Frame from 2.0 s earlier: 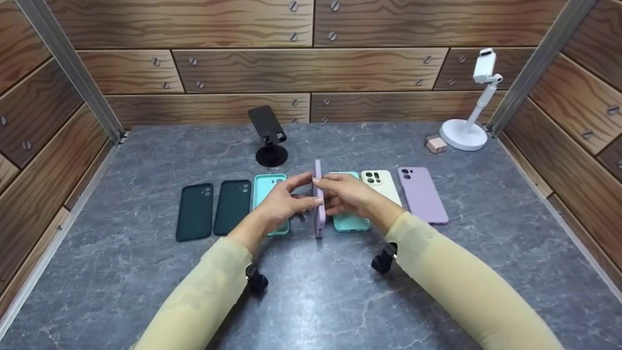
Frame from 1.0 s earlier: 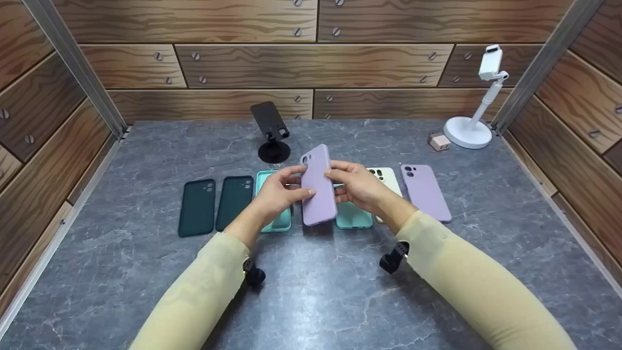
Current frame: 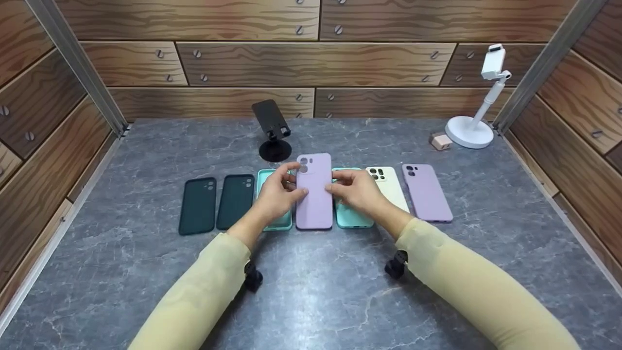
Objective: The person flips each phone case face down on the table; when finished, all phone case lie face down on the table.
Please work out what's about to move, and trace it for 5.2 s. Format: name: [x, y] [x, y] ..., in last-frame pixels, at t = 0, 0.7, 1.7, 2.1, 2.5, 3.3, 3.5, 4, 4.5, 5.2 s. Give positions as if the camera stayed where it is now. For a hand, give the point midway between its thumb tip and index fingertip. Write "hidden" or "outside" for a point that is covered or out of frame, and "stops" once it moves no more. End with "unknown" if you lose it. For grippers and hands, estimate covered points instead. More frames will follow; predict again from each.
left hand: [313, 182] [310, 185] [309, 188] [309, 188] [310, 187] [274, 178] [271, 182] [273, 189] stops
right hand: [334, 187] [335, 184] [335, 186] [334, 187] [335, 186] [302, 184] [296, 185] [295, 193] stops

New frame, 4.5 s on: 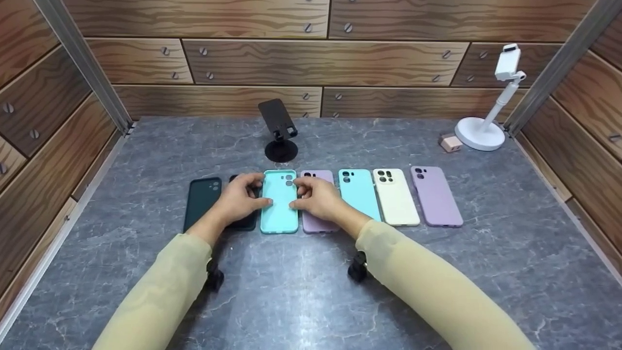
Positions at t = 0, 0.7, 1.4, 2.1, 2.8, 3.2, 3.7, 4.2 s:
left hand: [279, 192] [276, 193] [275, 192] [278, 186] [281, 184] [287, 181] [295, 181] [298, 185]
right hand: [301, 197] [302, 198] [302, 199] [300, 201] [300, 197] [302, 187] [301, 181] [300, 181]

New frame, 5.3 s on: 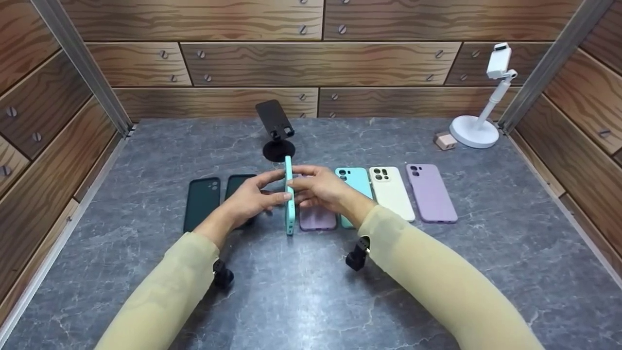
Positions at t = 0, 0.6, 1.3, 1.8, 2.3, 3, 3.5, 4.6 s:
turquoise phone case: [290, 195] [291, 189] [280, 181] [277, 186] [277, 192] [276, 197] stops
left hand: [299, 186] [299, 181] [283, 175] [279, 177] [277, 182] [278, 187] [277, 188] [243, 180]
right hand: [296, 182] [299, 175] [305, 172] [304, 180] [303, 183] [303, 189] [302, 189] [275, 184]

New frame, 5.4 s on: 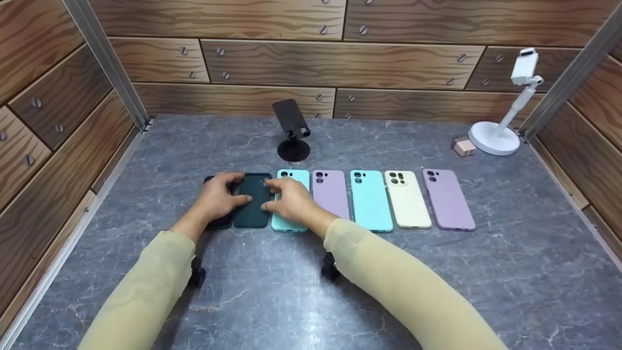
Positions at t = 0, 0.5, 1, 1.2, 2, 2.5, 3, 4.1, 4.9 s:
dark green phone case: [253, 200] [253, 200] [253, 200] [253, 200] [253, 199] [254, 197] [255, 197] [257, 195] [266, 195]
left hand: [258, 189] [257, 189] [255, 188] [255, 189] [255, 185] [256, 181] [256, 181] [263, 180] [276, 187]
right hand: [274, 198] [274, 200] [274, 200] [275, 200] [276, 200] [276, 200] [274, 199] [274, 182] [279, 178]

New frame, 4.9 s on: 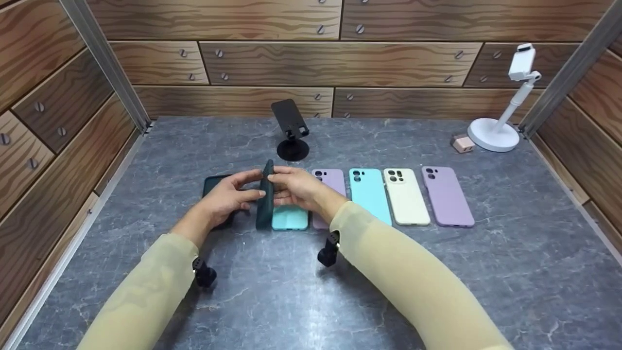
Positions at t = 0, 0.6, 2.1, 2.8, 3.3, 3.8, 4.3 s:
dark green phone case: [265, 194] [260, 184] [254, 196] stops
left hand: [275, 186] [266, 179] [257, 186] [256, 187] [239, 178] [218, 188] [221, 193]
right hand: [278, 178] [282, 171] [280, 187] [279, 188] [269, 182] [243, 191] [240, 195]

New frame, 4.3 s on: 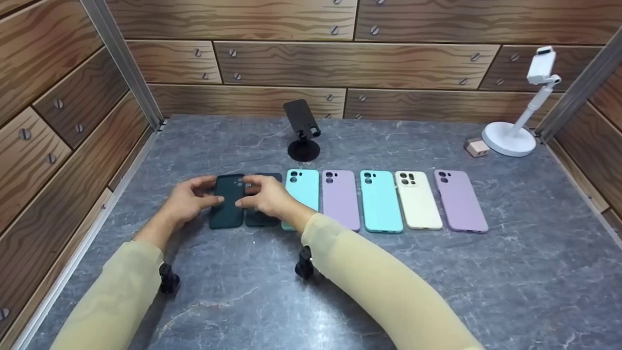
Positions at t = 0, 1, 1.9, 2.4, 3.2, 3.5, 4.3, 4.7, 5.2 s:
dark green phone case: [227, 201] [228, 196] [236, 196] [242, 196] [237, 192] [234, 191] [229, 193] stops
left hand: [231, 191] [235, 182] [245, 184] [251, 187] [245, 186] [243, 186] [237, 186] stops
right hand: [251, 195] [251, 192] [254, 181] [254, 182] [253, 180] [253, 181] [255, 184] [254, 189] [256, 194]

